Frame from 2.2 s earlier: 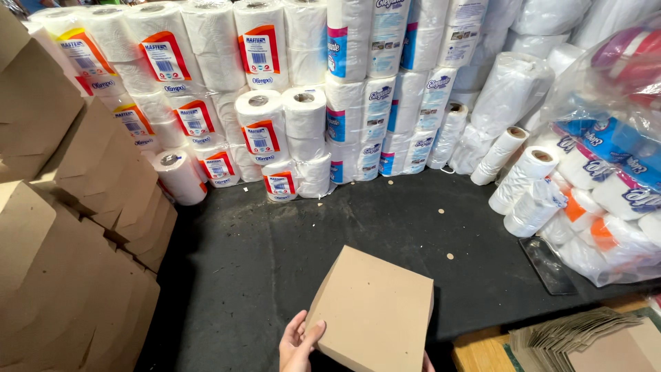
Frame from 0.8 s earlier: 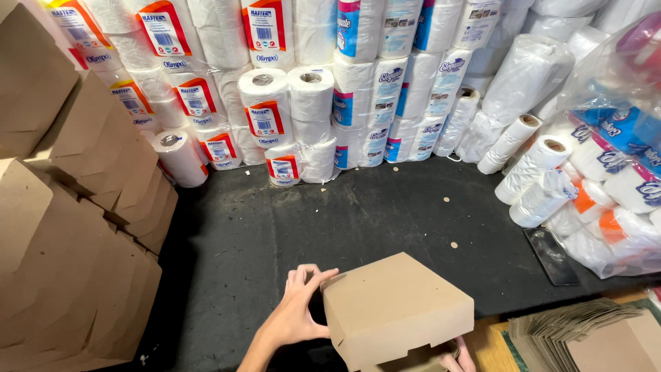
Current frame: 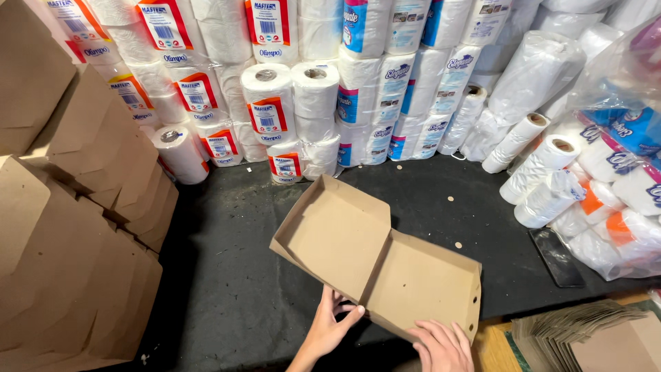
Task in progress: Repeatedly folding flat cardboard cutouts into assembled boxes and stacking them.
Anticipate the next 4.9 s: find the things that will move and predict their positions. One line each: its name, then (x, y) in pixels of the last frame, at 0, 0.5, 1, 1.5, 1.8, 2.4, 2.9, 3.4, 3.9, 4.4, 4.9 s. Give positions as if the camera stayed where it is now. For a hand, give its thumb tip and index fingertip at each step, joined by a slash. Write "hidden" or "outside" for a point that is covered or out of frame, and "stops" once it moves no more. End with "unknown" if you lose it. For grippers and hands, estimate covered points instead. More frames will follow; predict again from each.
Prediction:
brown cardboard box: (377, 267) (380, 266) (379, 264) (392, 267) (414, 263) (414, 270) (411, 272) (383, 278) (385, 248) (381, 248) (383, 254)
left hand: (360, 307)/(347, 276) (378, 309)/(369, 310) (378, 306)/(369, 304) (328, 312)/(322, 300) (323, 315)/(321, 287) (329, 323)/(322, 293) (302, 289)/(308, 286) (328, 293)/(331, 294) (381, 309)/(365, 295) (393, 301)/(381, 300) (351, 289)/(342, 281)
right hand: (418, 342)/(407, 331) (397, 320)/(399, 322) (398, 320)/(403, 322) (447, 325)/(418, 307) (421, 321)/(417, 314) (340, 298)/(352, 305) (342, 317)/(339, 314) (436, 351)/(416, 369) outside/(415, 357) (433, 326)/(432, 328) (505, 315)/(501, 308)

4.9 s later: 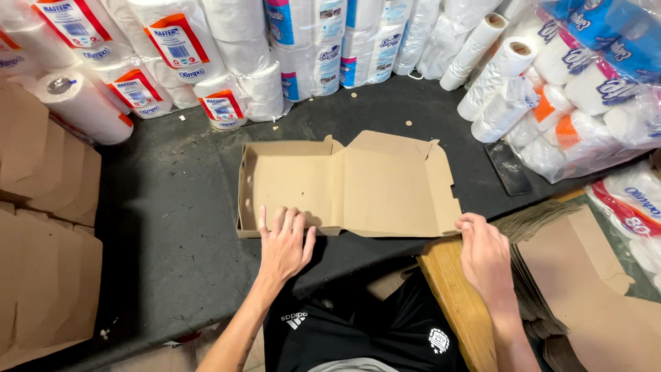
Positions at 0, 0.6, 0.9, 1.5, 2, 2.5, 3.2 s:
brown cardboard box: (343, 188) (338, 186) (336, 186) (347, 192) (320, 173) (307, 149) (312, 154)
left hand: (314, 227)/(304, 221) (299, 235)/(309, 225) (299, 236)/(308, 224) (252, 234)/(233, 222) (316, 297)/(303, 277) (356, 276)/(354, 258) (298, 263)/(291, 256)
right hand: (463, 228)/(459, 223) (332, 229)/(333, 227) (325, 229)/(325, 228) (416, 225)/(416, 229) (385, 168)/(391, 147) (353, 246)/(356, 231) (348, 253)/(350, 249)

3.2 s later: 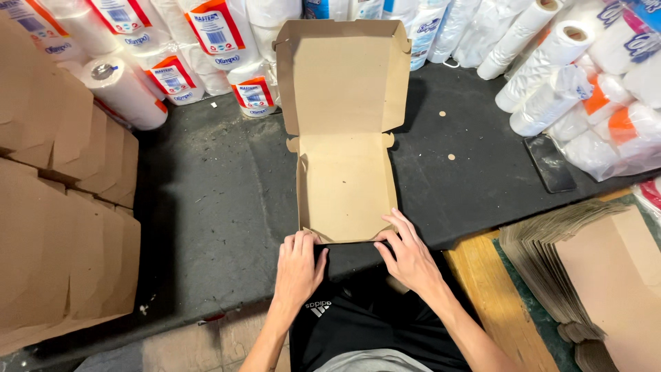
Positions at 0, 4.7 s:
left hand: (325, 251)/(318, 244) outside

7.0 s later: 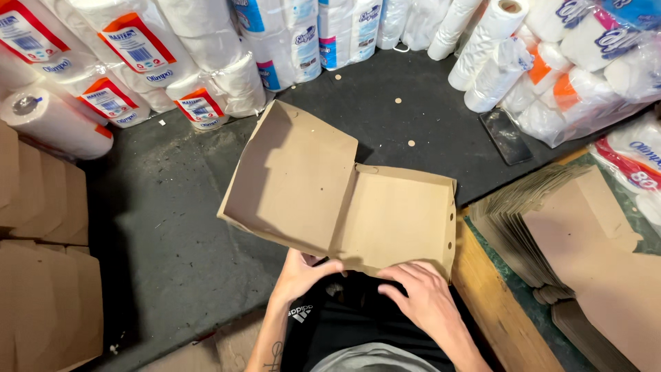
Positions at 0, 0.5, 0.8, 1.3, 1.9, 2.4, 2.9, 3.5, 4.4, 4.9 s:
brown cardboard box: (346, 212) (347, 205) (362, 198) (370, 190) (370, 190) (338, 216) (334, 178) (328, 186) (326, 190) (324, 192)
left hand: (342, 264)/(334, 242) (344, 247)/(339, 245) (326, 284)/(324, 286) (308, 282)/(283, 253) (294, 275)/(267, 257) (259, 258)/(272, 241) (338, 243)/(320, 233) (347, 240)/(341, 239) (290, 241)/(293, 235) (286, 241)/(290, 236)
right hand: (379, 289)/(380, 277) (394, 254)/(382, 245) (424, 241)/(397, 231) (308, 264)/(313, 243) (311, 248)/(316, 248) (356, 287)/(357, 293) (369, 265)/(376, 248) (398, 259)/(394, 257) (317, 247)/(320, 240) (312, 238)/(318, 237)

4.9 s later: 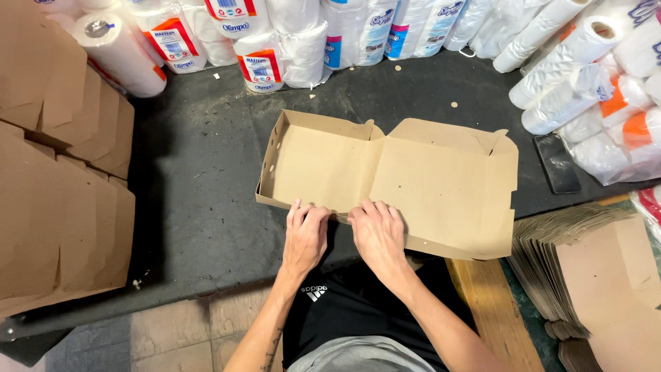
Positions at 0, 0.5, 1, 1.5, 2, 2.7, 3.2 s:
brown cardboard box: (372, 178) (375, 179) (376, 185) (345, 132) (349, 126) (367, 153) (364, 184)
left hand: (324, 217)/(329, 213) (321, 215)/(323, 211) (260, 231)/(247, 209) (378, 270)/(351, 238) (330, 242)/(322, 221) (302, 269)/(302, 263) (259, 295)/(275, 285)
right hand: (349, 220)/(355, 221) (361, 227)/(359, 225) (435, 231)/(419, 248) (408, 166)/(408, 147) (386, 231)/(385, 226) (382, 289)/(395, 283) (398, 212)/(411, 175)

